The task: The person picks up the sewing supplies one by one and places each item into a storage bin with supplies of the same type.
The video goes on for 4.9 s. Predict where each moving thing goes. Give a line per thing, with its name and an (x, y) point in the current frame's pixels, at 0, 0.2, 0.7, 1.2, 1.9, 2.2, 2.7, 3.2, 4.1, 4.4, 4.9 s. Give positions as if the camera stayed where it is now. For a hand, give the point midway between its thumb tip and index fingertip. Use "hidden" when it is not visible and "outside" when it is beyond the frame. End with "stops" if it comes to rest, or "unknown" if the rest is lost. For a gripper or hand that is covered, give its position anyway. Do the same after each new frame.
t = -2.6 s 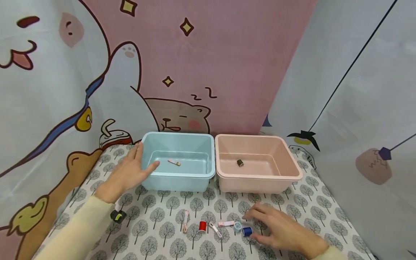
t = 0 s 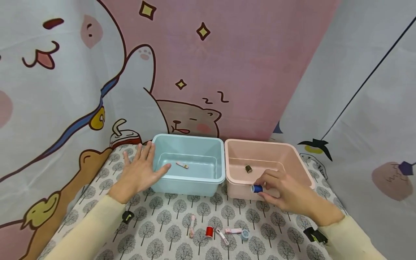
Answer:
dark blue thread spool: (257, 188) (256, 181) (253, 166) (249, 154) (245, 147) (244, 146) (244, 167) stops
right hand: (263, 192) (262, 185) (258, 169) (255, 157) (249, 149) (249, 147) (253, 145) (254, 150) (258, 176) (258, 184) (255, 201)

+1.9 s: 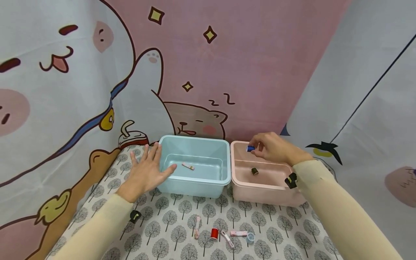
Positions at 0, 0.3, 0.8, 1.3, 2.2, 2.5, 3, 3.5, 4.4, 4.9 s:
dark blue thread spool: (251, 149) (250, 147) (250, 169) stops
right hand: (255, 151) (255, 149) (259, 147) (260, 152) (264, 178) (264, 186) (261, 203) (253, 231) (251, 241) (251, 241)

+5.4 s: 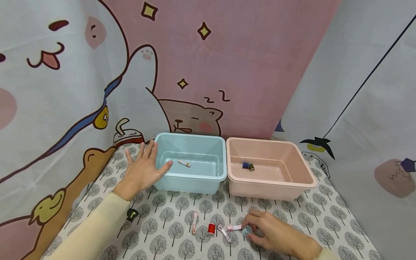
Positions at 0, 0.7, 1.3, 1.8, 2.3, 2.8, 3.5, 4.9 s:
light blue thread spool: (246, 231) (248, 226) (251, 212) (255, 200) (258, 191) (262, 183) (266, 168) (266, 147)
right hand: (248, 234) (251, 229) (254, 214) (259, 203) (259, 193) (262, 186) (268, 171) (267, 149)

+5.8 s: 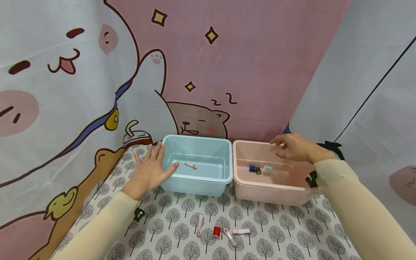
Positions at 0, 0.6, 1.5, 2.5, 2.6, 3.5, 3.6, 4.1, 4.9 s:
right hand: (278, 151) (278, 151) (277, 158) (269, 180) (268, 182) (255, 204) (253, 208) (247, 218) (245, 228)

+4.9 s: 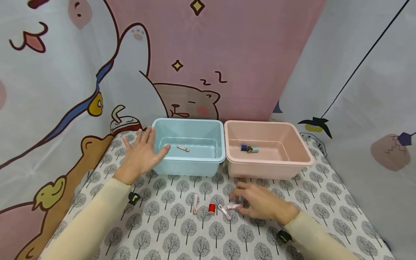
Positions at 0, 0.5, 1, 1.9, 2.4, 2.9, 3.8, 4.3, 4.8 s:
folded pink and white measuring tape: (235, 207) (234, 207) (234, 208) (234, 197) (233, 186) (231, 179) (222, 167) (216, 160) (213, 150)
right hand: (238, 206) (239, 209) (239, 210) (240, 200) (240, 189) (237, 183) (229, 172) (222, 163) (220, 151)

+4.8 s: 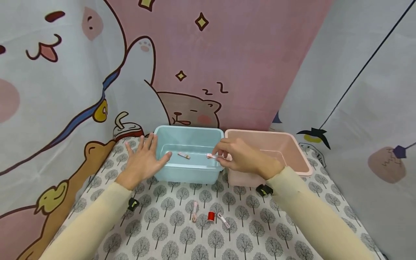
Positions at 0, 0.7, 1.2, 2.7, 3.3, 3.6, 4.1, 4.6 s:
folded pink and white measuring tape: (214, 157) (205, 143) (204, 137) (199, 158) stops
right hand: (221, 159) (213, 145) (210, 138) (205, 131) (205, 142) (208, 151) (215, 166) (221, 183)

